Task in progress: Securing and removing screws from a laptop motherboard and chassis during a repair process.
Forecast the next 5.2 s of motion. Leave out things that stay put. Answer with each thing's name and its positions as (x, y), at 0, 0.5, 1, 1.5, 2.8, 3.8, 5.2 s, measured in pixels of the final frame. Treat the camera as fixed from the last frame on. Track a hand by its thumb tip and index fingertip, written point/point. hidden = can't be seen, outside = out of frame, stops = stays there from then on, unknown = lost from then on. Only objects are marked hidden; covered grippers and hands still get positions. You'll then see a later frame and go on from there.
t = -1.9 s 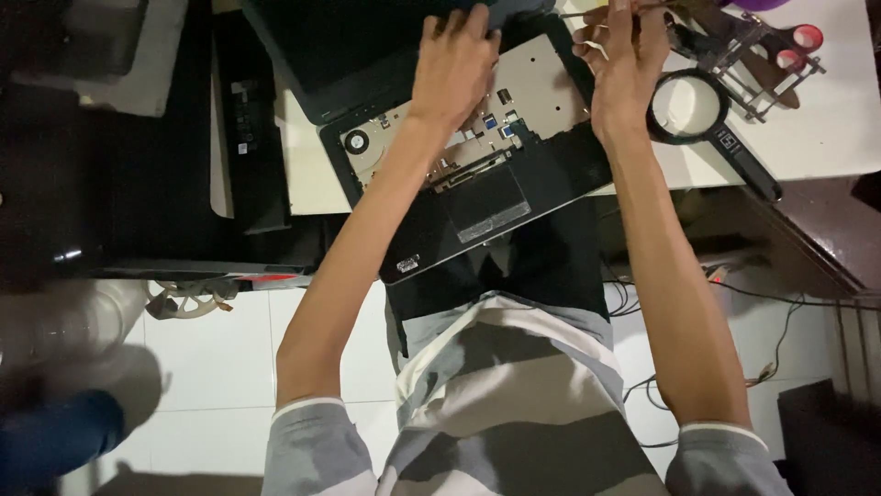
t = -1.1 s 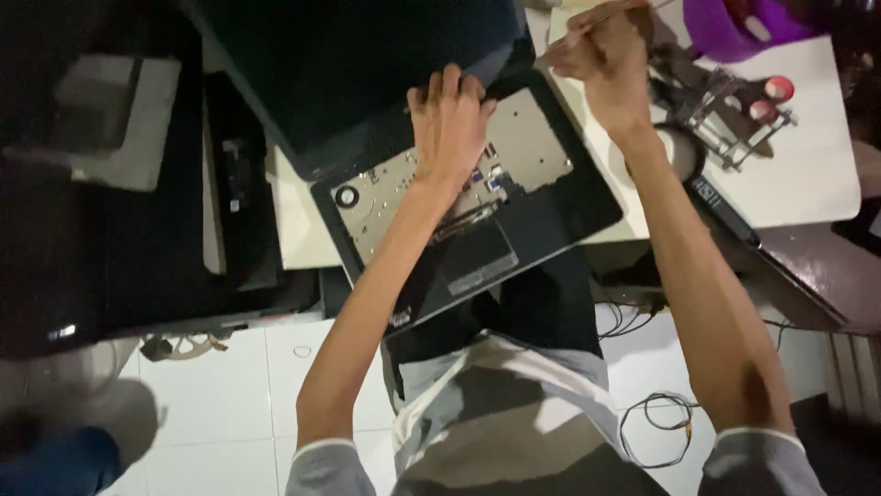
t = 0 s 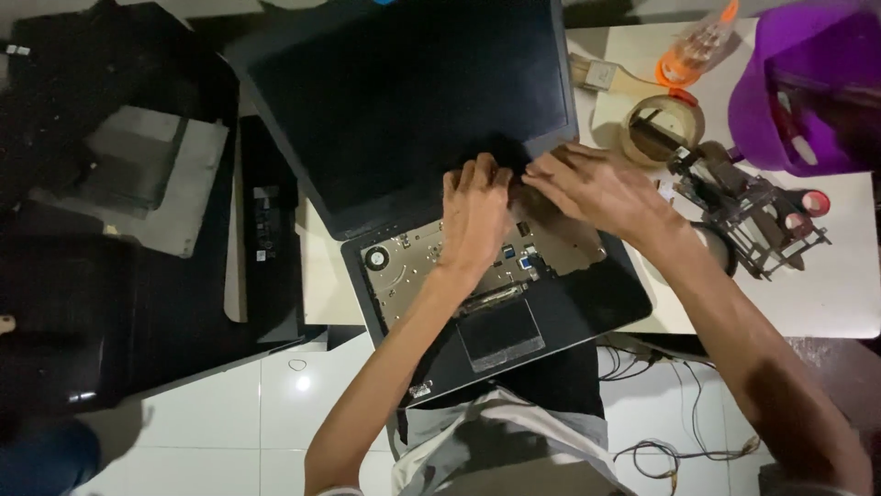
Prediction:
small orange-handled screwdriver: (553, 176) (536, 134) (531, 133) (567, 178) (573, 217) (571, 212) (582, 191)
right hand: (536, 181)/(544, 175) (530, 138)/(534, 126) (523, 145)/(530, 136) (542, 180)/(545, 178) (552, 207)/(553, 204) (562, 209)/(564, 208) (586, 192)/(572, 197)

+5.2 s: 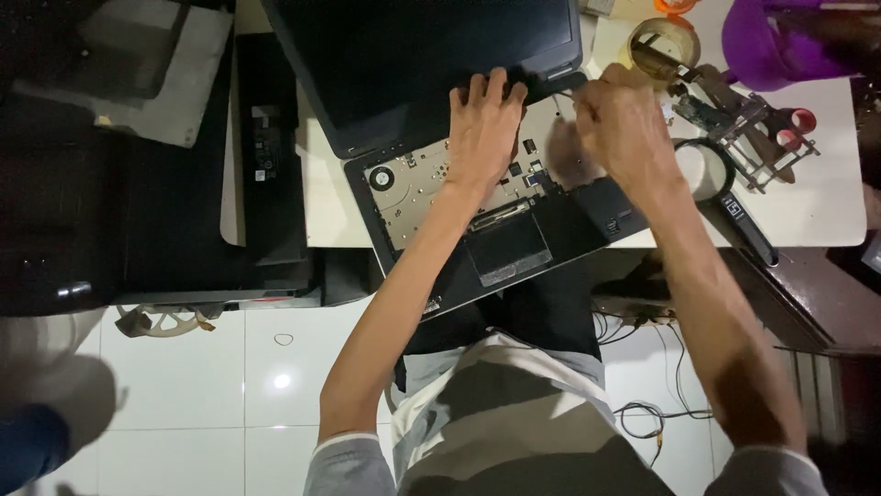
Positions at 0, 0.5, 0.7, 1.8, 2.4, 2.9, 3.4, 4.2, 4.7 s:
small orange-handled screwdriver: (589, 105) (582, 102) (584, 100) (616, 106) (616, 111) (616, 115) (598, 97) (601, 163) hidden
left hand: (511, 107)/(515, 91) (509, 104)/(514, 88) (510, 100)/(513, 90) (543, 91)/(548, 98) (554, 78)/(549, 74) (480, 95)/(487, 81) (531, 222)/(513, 184) (604, 241)/(573, 170) (599, 245)/(575, 179)
right hand: (594, 104)/(579, 112) (588, 101)/(576, 118) (585, 112)/(579, 104) (591, 122)/(608, 112) (588, 113)/(611, 119) (593, 115)/(615, 112) (571, 117)/(616, 129) (601, 172)/(589, 160) (612, 238)/(594, 163)

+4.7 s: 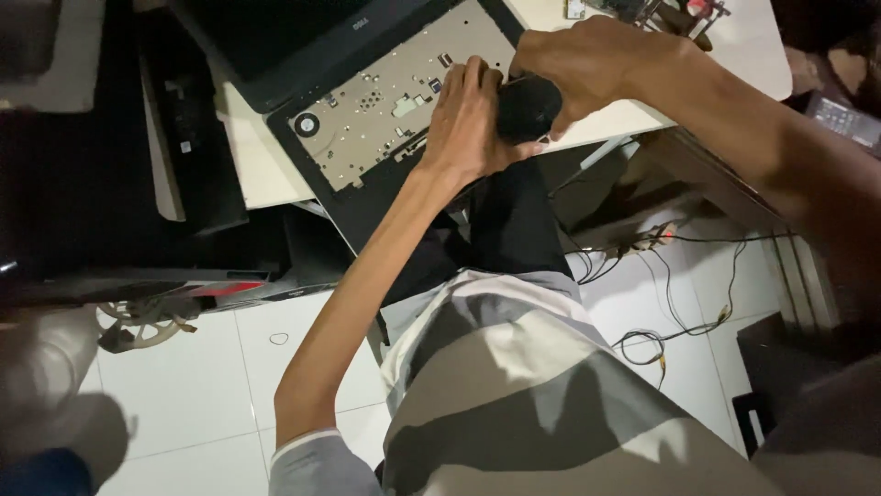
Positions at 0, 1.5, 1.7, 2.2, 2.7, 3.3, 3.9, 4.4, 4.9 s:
black Dell laptop without keyboard: (383, 58) (385, 51) (383, 43) (384, 45) (377, 46) outside outside outside outside
left hand: (540, 148)/(500, 83) (279, 106)/(225, 99) (313, 172)/(256, 149) (389, 233)/(395, 241) (374, 223)/(376, 240) (146, 184)/(167, 229) (60, 73)/(27, 181) (177, 72)/(173, 157) outside/(94, 8)
right hand: (552, 139)/(520, 67) outside outside outside outside outside outside outside outside

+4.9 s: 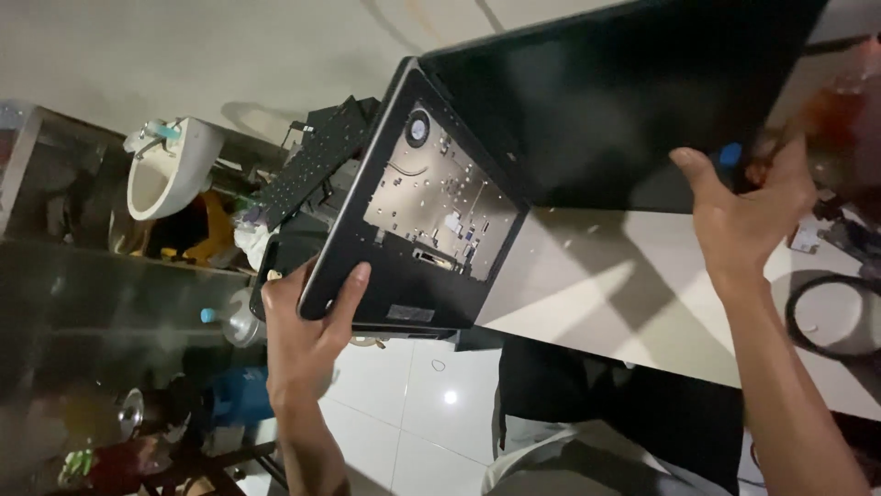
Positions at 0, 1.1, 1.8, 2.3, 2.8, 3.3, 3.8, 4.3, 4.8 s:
black Dell laptop without keyboard: (482, 165) (454, 157) (397, 140) (413, 126) (422, 128) (424, 121) (431, 125) (433, 125) (425, 122)
small orange-handled screwdriver: (763, 165) (613, 195) (436, 36) (399, 16) (406, 54) (392, 50) (363, 70) (443, 63) (427, 78)
left hand: (366, 272)/(362, 284) (361, 121)/(377, 103) (450, 222)/(382, 173) (441, 197)/(385, 163) (441, 187)/(390, 165) (418, 174)/(387, 160) (419, 170)/(387, 155) (429, 174)/(390, 152) (421, 168)/(388, 150)
right hand: (675, 141)/(746, 160) (598, 206)/(584, 182) (416, 55)/(403, 49) (395, 40)/(383, 13) (407, 72)/(398, 47) (391, 73)/(390, 57) (361, 87)/(376, 95) (436, 86)/(420, 63) (433, 85)/(431, 77)

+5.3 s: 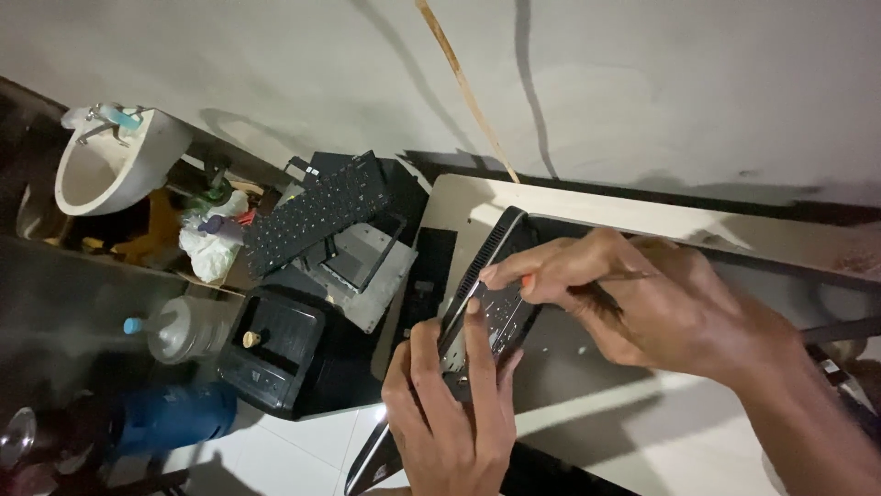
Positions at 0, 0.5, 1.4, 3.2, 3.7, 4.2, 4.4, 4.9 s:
black Dell laptop without keyboard: (518, 295) (523, 291) (519, 284) (590, 315) (589, 321) (588, 332) stops
small orange-handled screwdriver: (534, 280) (495, 231) (846, 446) hidden hidden hidden (750, 453) (731, 424)
left hand: (517, 349)/(470, 309) (517, 359)/(466, 310) (529, 492)/(534, 485) (508, 451)/(521, 487) (524, 452)/(549, 471) outside outside (576, 422)/(581, 402)
right hand: (559, 291)/(550, 280) (502, 244)/(494, 250) (766, 402)/(764, 385) unknown

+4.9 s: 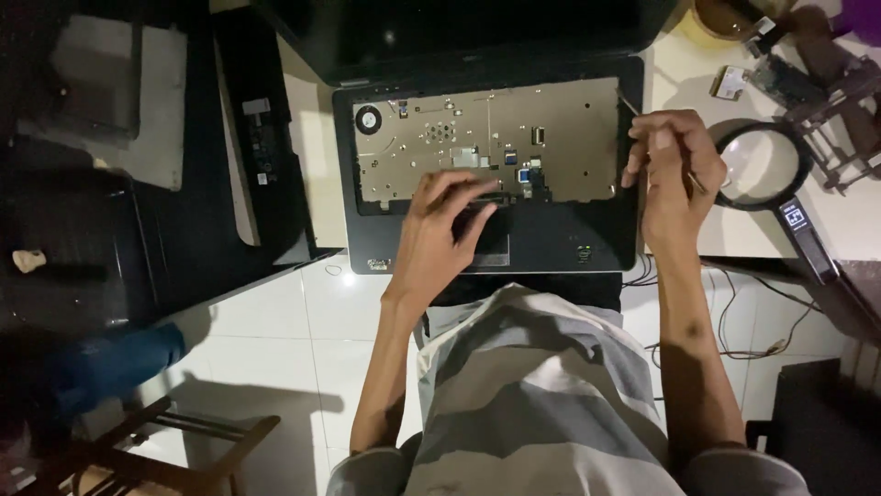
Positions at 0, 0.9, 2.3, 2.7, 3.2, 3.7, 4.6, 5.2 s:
black Dell laptop without keyboard: (485, 91) (485, 91) (478, 89) (475, 93) (478, 96) (474, 103) (465, 103) (465, 99)
small orange-handled screwdriver: (663, 143) (627, 168) (642, 127) (657, 99) (680, 102) (697, 93) (698, 99) (706, 96)
left hand: (493, 208)/(494, 184) (361, 151)/(315, 117) (307, 76)/(314, 55) (295, 83)/(323, 106) (292, 114)/(317, 113) (285, 117)/(304, 121) (251, 92)/(294, 119) (260, 80)/(299, 95)
right hand: (661, 128)/(640, 124) (598, 143)/(609, 149) (642, 125)/(629, 109) (652, 123)/(659, 81) (686, 108)/(691, 56) (697, 110)/(712, 58) (698, 117)/(710, 63) (696, 105)/(702, 60)

